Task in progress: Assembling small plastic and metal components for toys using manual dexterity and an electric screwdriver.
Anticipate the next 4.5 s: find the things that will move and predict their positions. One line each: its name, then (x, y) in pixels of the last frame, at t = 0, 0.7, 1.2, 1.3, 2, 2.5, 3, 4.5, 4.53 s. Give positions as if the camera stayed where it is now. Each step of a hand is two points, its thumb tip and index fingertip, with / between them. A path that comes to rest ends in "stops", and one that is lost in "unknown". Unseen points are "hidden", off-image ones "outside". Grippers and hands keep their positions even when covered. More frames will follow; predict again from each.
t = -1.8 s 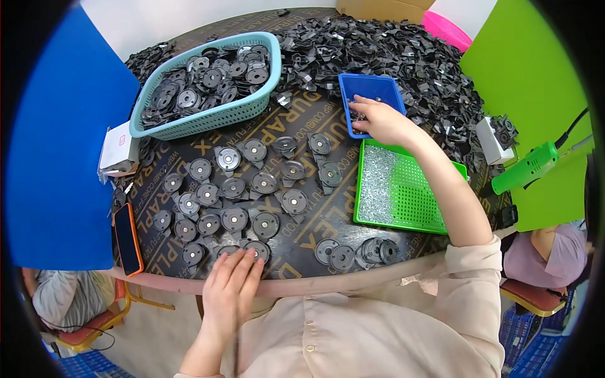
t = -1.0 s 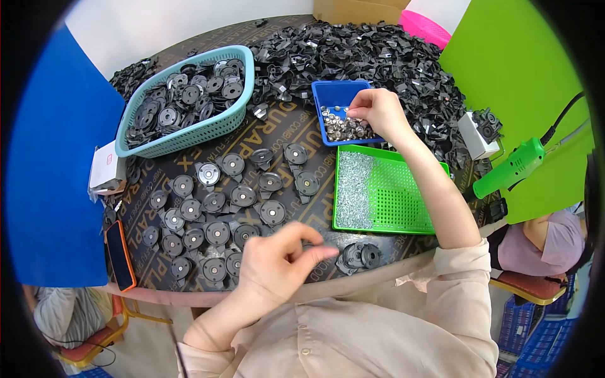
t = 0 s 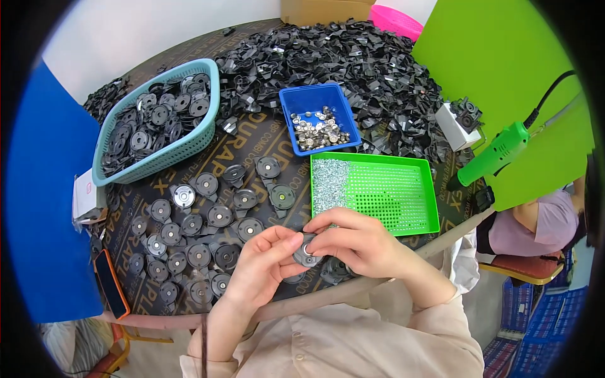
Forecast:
black round plastic disc: (307, 249) (307, 234) (307, 233) (304, 233) (302, 230) (293, 234) (153, 259) (124, 241) (124, 241)
black round plastic disc: (294, 276) (294, 276) (294, 276) (294, 276) (294, 276) (294, 276) (294, 276) (309, 210) (309, 207)
black plastic clip: hidden hidden hidden hidden (351, 183) (300, 232) hidden hidden hidden
small silver metal rivet: (308, 249) (308, 234) (307, 234) (304, 234) (303, 230) hidden hidden hidden hidden
left hand: (292, 236)/(298, 229) (293, 232)/(299, 222) (289, 230)/(302, 221) (285, 227)/(299, 221) (282, 228)/(293, 229) (283, 231)/(294, 232) (166, 277)/(152, 251) (299, 214)/(304, 197) (298, 208)/(304, 192)
right hand: (321, 251)/(314, 246) (404, 150)/(411, 146) (392, 144)/(394, 137) (394, 144)/(391, 137) (361, 182)/(363, 180) (306, 232)/(305, 226) (334, 139)/(331, 121) (324, 116)/(323, 112) (325, 115)/(324, 111)

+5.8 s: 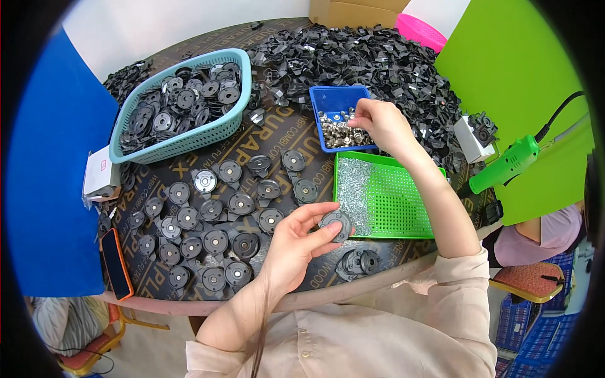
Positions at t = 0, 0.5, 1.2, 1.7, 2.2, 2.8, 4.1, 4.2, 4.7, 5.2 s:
black round plastic disc: (335, 226) (325, 212) (326, 212) (327, 210) (327, 209) (329, 211) (337, 226) (335, 224) (136, 200) (156, 181)
black plastic clip: hidden hidden hidden (419, 135) (362, 213) (348, 233) (342, 224) (341, 225) hidden hidden
small silver metal rivet: hidden (347, 190) (326, 212) (327, 211) (327, 210) (329, 212) hidden hidden hidden hidden
left hand: (337, 226)/(337, 205) (319, 212)/(319, 200) (308, 207)/(318, 209) unknown
right hand: (356, 123)/(364, 121) (355, 188)/(359, 184) (410, 147)/(411, 137) (414, 137)/(424, 133) (367, 216)/(367, 199) (364, 249)/(355, 241) (348, 229)/(349, 219) (346, 227)/(348, 219) (385, 155)/(386, 135) (334, 138)/(330, 126)

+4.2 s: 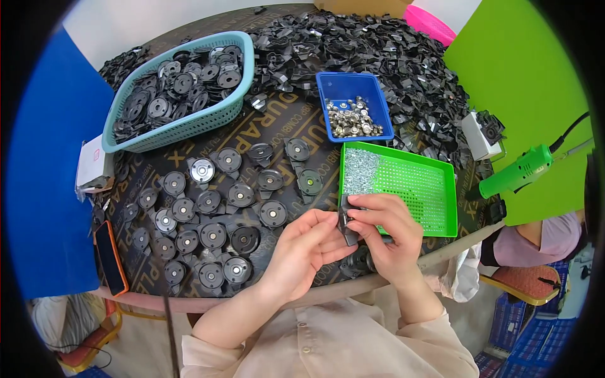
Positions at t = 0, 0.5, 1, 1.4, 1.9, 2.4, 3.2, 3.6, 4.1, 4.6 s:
black round plastic disc: (341, 220) (128, 192) (152, 170) stops
black round plastic disc: (359, 259) (359, 259) (359, 259) (359, 259) (361, 261) (338, 231) (335, 231) (329, 234) (336, 233) (334, 229)
small silver metal rivet: hidden hidden hidden hidden (351, 108) (347, 145) (335, 232) (329, 235) (336, 233) (334, 229)
left hand: (329, 218)/(338, 218) (141, 210)/(131, 190) (144, 185)/(156, 168) (231, 222)/(245, 211) (361, 272)/(360, 244) (334, 238)/(334, 216) (312, 224)/(325, 224) (310, 221)/(324, 227) (318, 220)/(333, 223) (318, 219)/(332, 223)
right hand: (353, 223)/(356, 215) (395, 148)/(397, 127) (340, 128)/(336, 115) (344, 117)/(350, 109) (354, 108)/(360, 104) (355, 228)/(356, 215) (413, 137)/(405, 124) (424, 129)/(419, 124) (416, 127)/(420, 120) (409, 129)/(410, 119)

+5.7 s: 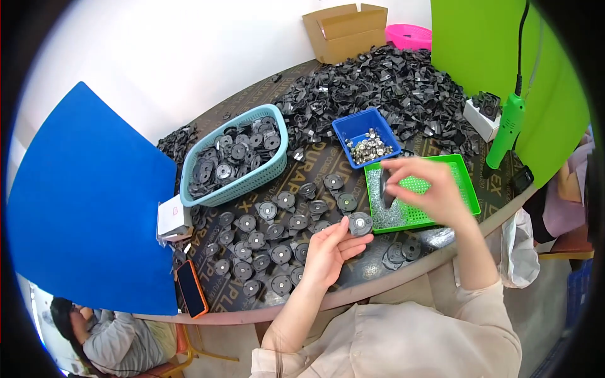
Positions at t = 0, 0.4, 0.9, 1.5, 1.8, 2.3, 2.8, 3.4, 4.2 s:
black round plastic disc: (359, 224) (352, 226) (355, 224) (356, 225) (356, 226) (337, 238) (323, 261) stops
black plastic clip: (387, 187) (356, 226) (361, 225) (361, 227) (361, 228) hidden hidden hidden hidden
left hand: (342, 221)/(356, 224) (341, 226)/(355, 223) (343, 226)/(357, 222) (346, 227)/(359, 224) (346, 228)/(360, 223) (337, 248)/(336, 233) (327, 283)/(333, 265) (333, 283)/(333, 262) (395, 271)/(402, 245)
right hand: (397, 181)/(399, 174) (359, 228)/(358, 219) (363, 222)/(360, 215) (363, 223)/(362, 216) (364, 224)/(362, 216) (389, 208)/(390, 188) (369, 153)/(359, 144) (369, 144)/(368, 141) (372, 138)/(376, 137)

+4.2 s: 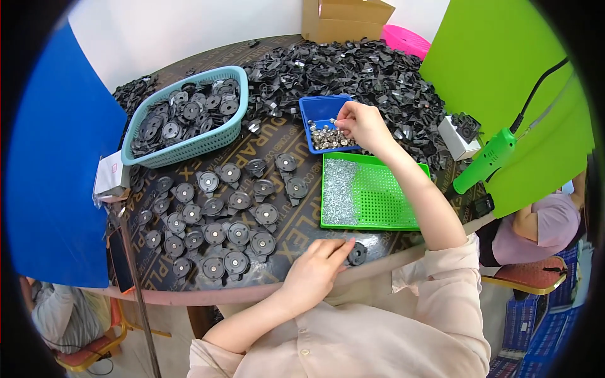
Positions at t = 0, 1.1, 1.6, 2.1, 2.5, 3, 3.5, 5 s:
black round plastic disc: (356, 253) (303, 188) (301, 191) (318, 202) (313, 198) (314, 199) (306, 198) (290, 217)
black plastic clip: hidden hidden hidden hidden (386, 107) (346, 160) (312, 196) hidden
small silver metal rivet: (335, 122) (303, 187) (302, 190) (319, 201) (313, 198) (314, 199) hidden hidden
left hand: (341, 267)/(351, 242) (302, 196)/(301, 178) (297, 193)/(305, 183) (303, 198)/(313, 197) (297, 194)/(310, 196) (297, 191)/(314, 196) (298, 196)/(313, 195) (319, 275)/(329, 256)
right hand: (338, 122)/(342, 122) (322, 183)/(317, 181) (317, 195)/(312, 188) (378, 121)/(373, 108) (385, 98)/(382, 98) (344, 156)/(345, 151) (313, 195)/(313, 186) (324, 136)/(325, 132)

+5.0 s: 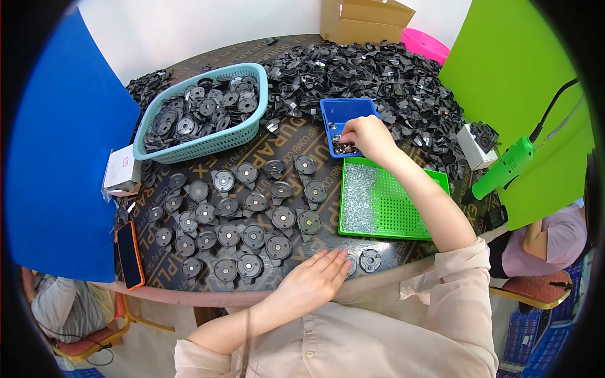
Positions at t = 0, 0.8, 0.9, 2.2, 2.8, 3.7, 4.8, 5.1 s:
black round plastic disc: (349, 265) (342, 255) (340, 252) (334, 204) (342, 208) (344, 211) (340, 215) (339, 216)
small silver metal rivet: hidden hidden hidden (333, 204) (341, 210) (344, 213) hidden hidden
left hand: (334, 282)/(345, 263) (340, 267)/(348, 245) (340, 263)/(347, 242) (321, 205)/(331, 200) (327, 205)/(340, 204) (329, 205)/(343, 205) (331, 210)/(346, 211) (329, 210)/(344, 211)
right hand: (345, 140)/(346, 136) (355, 130)/(353, 125) (355, 130)/(353, 126) (344, 208)/(346, 199) (406, 127)/(402, 120) (406, 133)/(408, 128) (352, 222)/(352, 213) (351, 218)/(348, 209)

